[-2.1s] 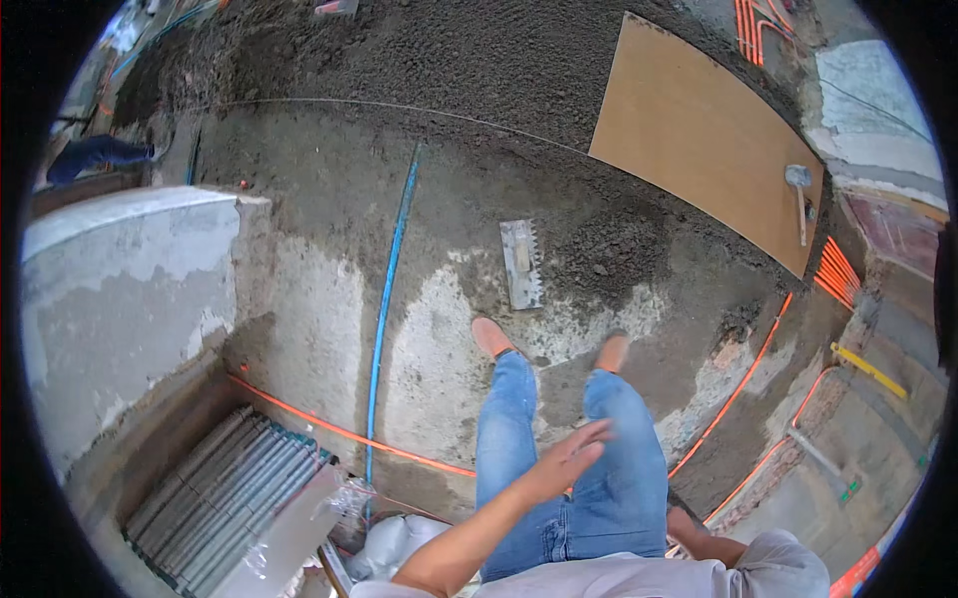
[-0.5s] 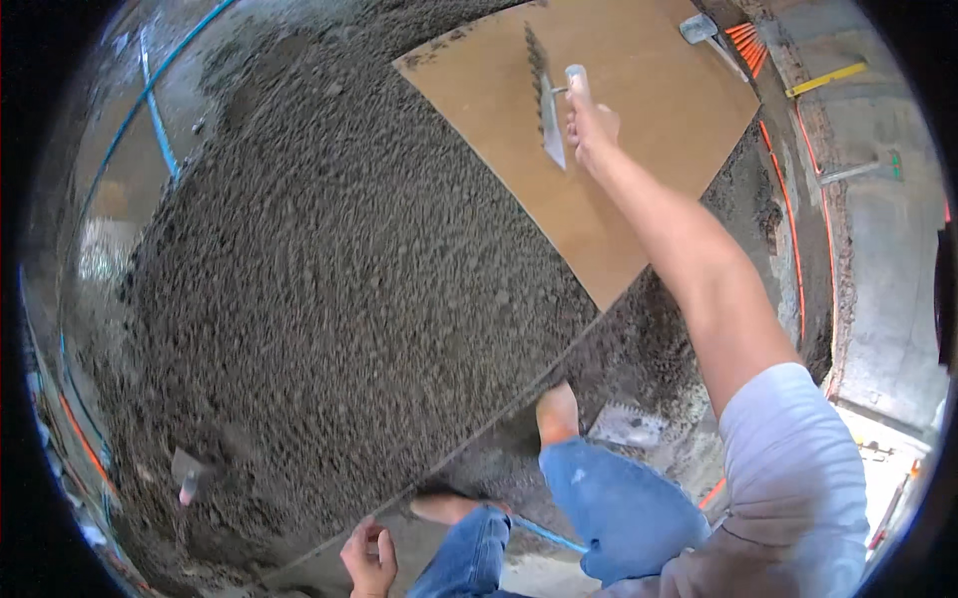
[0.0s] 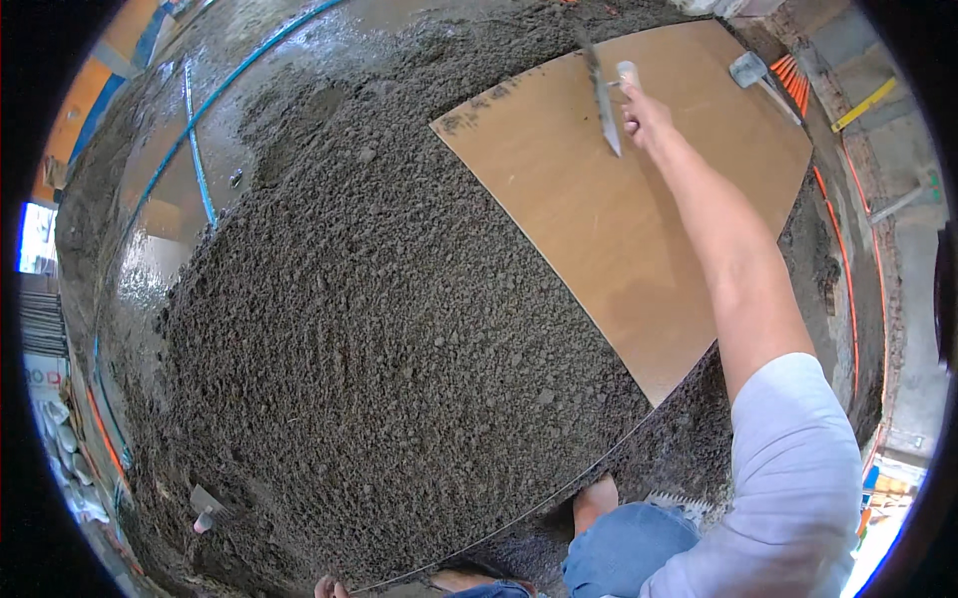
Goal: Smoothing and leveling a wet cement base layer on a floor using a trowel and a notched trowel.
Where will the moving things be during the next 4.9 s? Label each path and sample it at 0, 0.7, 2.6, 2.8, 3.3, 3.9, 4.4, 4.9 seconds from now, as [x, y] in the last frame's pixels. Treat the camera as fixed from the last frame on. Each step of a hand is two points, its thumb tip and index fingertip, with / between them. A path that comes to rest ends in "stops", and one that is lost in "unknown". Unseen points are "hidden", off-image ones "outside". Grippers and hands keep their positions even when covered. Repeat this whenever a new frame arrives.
notched trowel with wooden handle: [605, 99] [482, 186] [702, 410] [699, 431] [524, 256] [446, 221] [388, 208] [265, 376]
left hand: [337, 586]/[326, 575] outside/[440, 587] outside outside outside outside stops
right hand: [623, 86]/[626, 99] [502, 175]/[504, 180] [733, 382]/[731, 395] [745, 412]/[739, 417] [521, 348]/[533, 263] [433, 266]/[415, 224] [391, 271]/[358, 231] [290, 410]/[250, 392]

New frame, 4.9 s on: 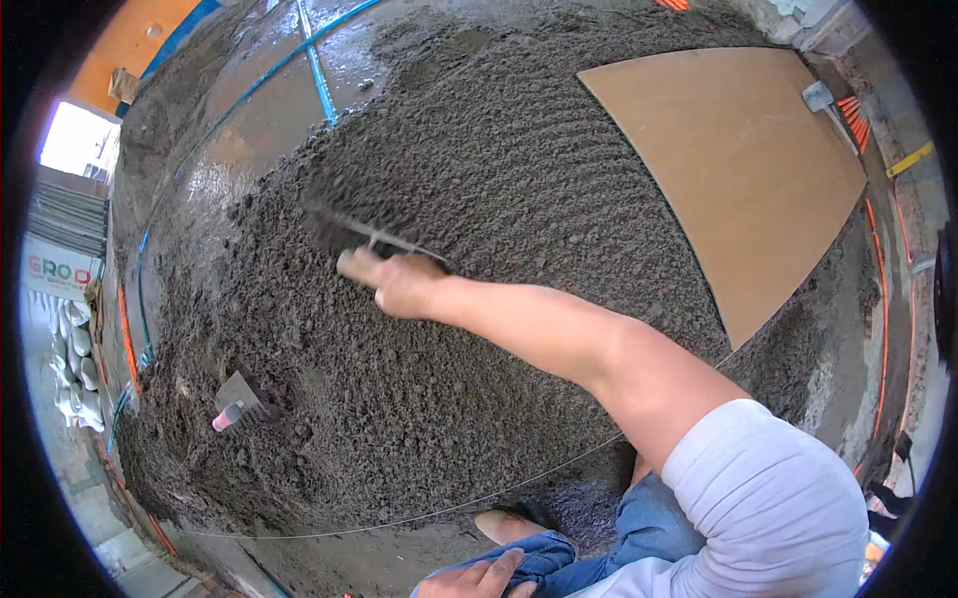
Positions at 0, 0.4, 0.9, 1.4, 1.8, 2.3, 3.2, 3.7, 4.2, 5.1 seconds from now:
notched trowel with wooden handle: [374, 244] [659, 181] [637, 259] [654, 268] [707, 267] [548, 384] [505, 449] [571, 424] [411, 265] [342, 242]
left hand: [527, 587]/[508, 558] outside/[505, 565] outside/[505, 573] outside/[513, 567] outside/[516, 567] [522, 596]/[515, 560] outside/[509, 568] outside [521, 525]/[531, 525] [526, 515]/[538, 529]
right hand: [392, 284]/[349, 259] [646, 243]/[642, 192] [624, 313]/[606, 264] [642, 334]/[629, 294] [684, 318]/[699, 273] [570, 429]/[535, 405] [542, 480]/[499, 468] [630, 444]/[588, 436] [455, 312]/[429, 278] [344, 289]/[337, 260]

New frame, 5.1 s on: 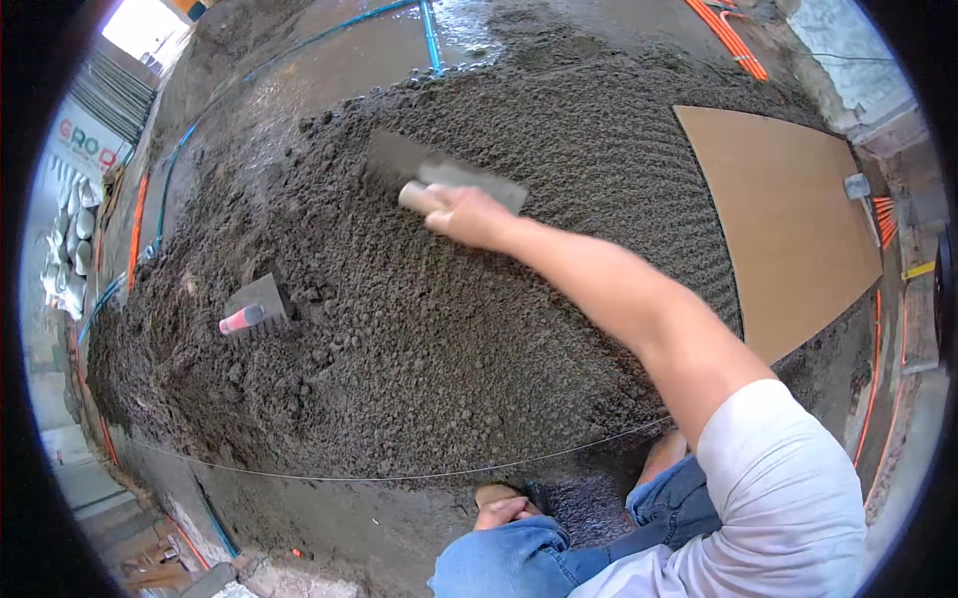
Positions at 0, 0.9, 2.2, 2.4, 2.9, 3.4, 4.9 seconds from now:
notched trowel with wooden handle: [443, 175] [609, 135] [393, 333] [370, 331] [369, 283] [292, 361] [288, 358]
left hand: [520, 502]/[532, 519] [520, 510]/[532, 518] [535, 493]/[541, 508] [538, 490]/[544, 507] [532, 491]/[542, 494] stops
right hand: [433, 219]/[427, 192] [564, 160]/[565, 129] [410, 383]/[392, 341] [398, 395]/[380, 355] [383, 338]/[369, 303] [311, 412]/[298, 382] [301, 400]/[292, 372]

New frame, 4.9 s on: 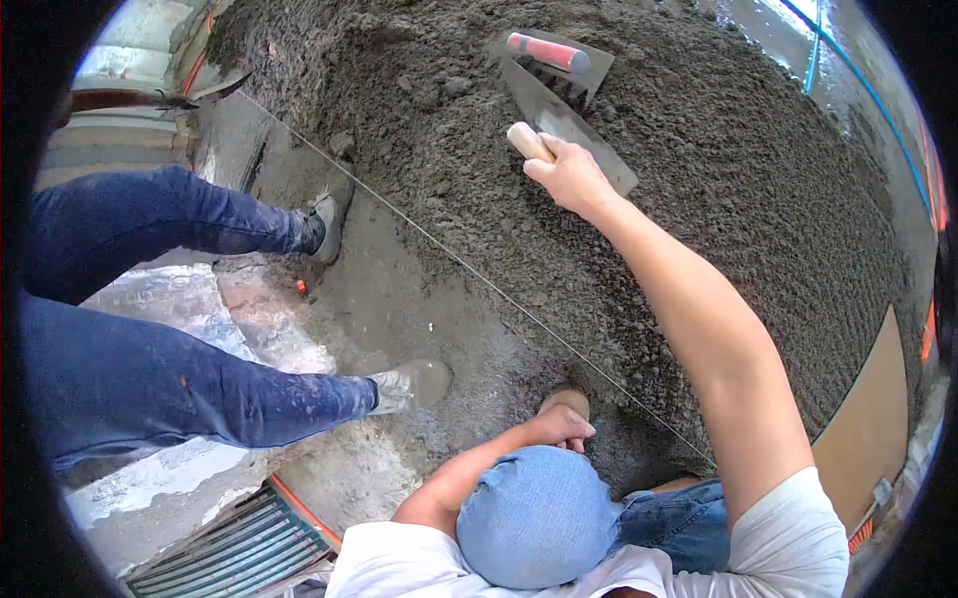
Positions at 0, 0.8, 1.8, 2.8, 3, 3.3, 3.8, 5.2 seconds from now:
notched trowel with wooden handle: [561, 127] [501, 197] [562, 184] [596, 211] [577, 249] [582, 274] [578, 250] [760, 77]
right hand: [535, 169]/[541, 140] [480, 244]/[479, 216] [539, 242]/[545, 200] [566, 271]/[572, 230] [569, 301]/[566, 259] [580, 329]/[579, 287] [587, 303]/[579, 267] [728, 70]/[729, 77]

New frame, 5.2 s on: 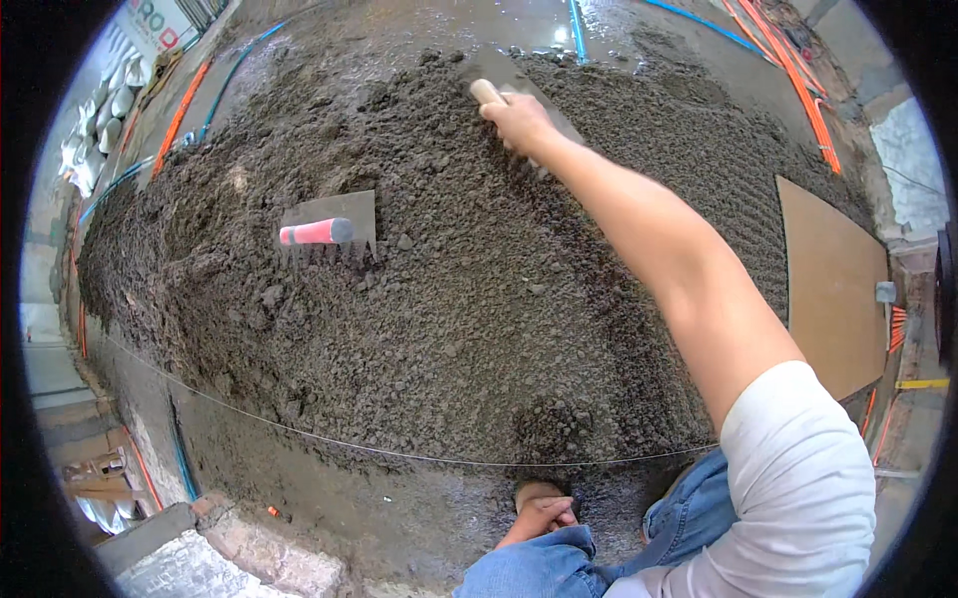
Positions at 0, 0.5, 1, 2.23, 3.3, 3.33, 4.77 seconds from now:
notched trowel with wooden handle: [516, 96] [603, 113] [602, 129] [666, 142] [787, 223] [787, 222] [789, 238]
left hand: [565, 500]/[575, 510] [560, 502]/[567, 510] [556, 502]/[561, 509] [548, 503]/[549, 503] [540, 515]/[524, 516] [542, 515]/[525, 517] [562, 506]/[556, 508]
right hand: [482, 117]/[490, 118] [551, 120]/[553, 121] [594, 142]/[597, 128] [642, 168]/[644, 140] [804, 213]/[797, 221] [804, 210]/[797, 218] [771, 249]/[784, 222]

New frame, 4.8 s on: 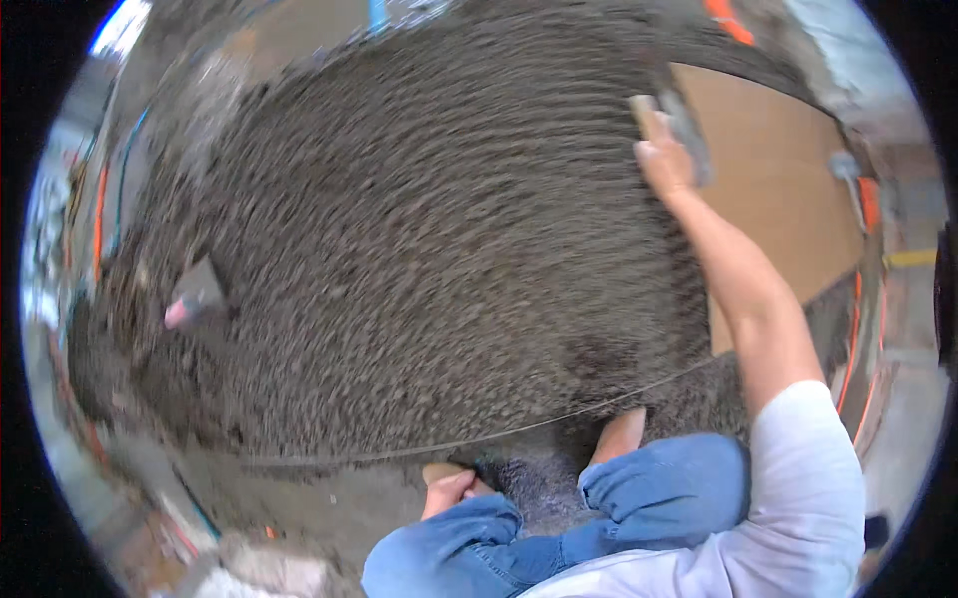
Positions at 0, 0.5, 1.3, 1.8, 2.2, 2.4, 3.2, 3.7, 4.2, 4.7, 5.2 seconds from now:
notched trowel with wooden handle: [674, 123] [392, 226] [564, 507] [231, 338] [269, 301] [350, 306] [557, 447] [200, 329] [204, 322] [139, 352] [194, 300]
notched trowel with red handle: [195, 298] [195, 298] [195, 298] [195, 298] [176, 334] [163, 337] [205, 350] [173, 376] [172, 385] [214, 401] [144, 394]
left hand: [478, 481]/[478, 483] [484, 510]/[487, 499] outside [193, 376]/[216, 369] [165, 334]/[165, 338] [172, 368]/[172, 368] [205, 386]/[203, 380] [174, 417]/[172, 411] [161, 416]/[153, 403] [197, 420]/[196, 413] [150, 423]/[151, 410]
right hand: [650, 143]/[661, 105] [393, 285]/[382, 235] [521, 581]/[543, 563] [230, 400]/[253, 398] [267, 332]/[280, 337] [355, 333]/[364, 340] [515, 502]/[531, 480] [213, 339]/[227, 333] [242, 365]/[225, 336] [172, 384]/[160, 361] [235, 350]/[234, 320]

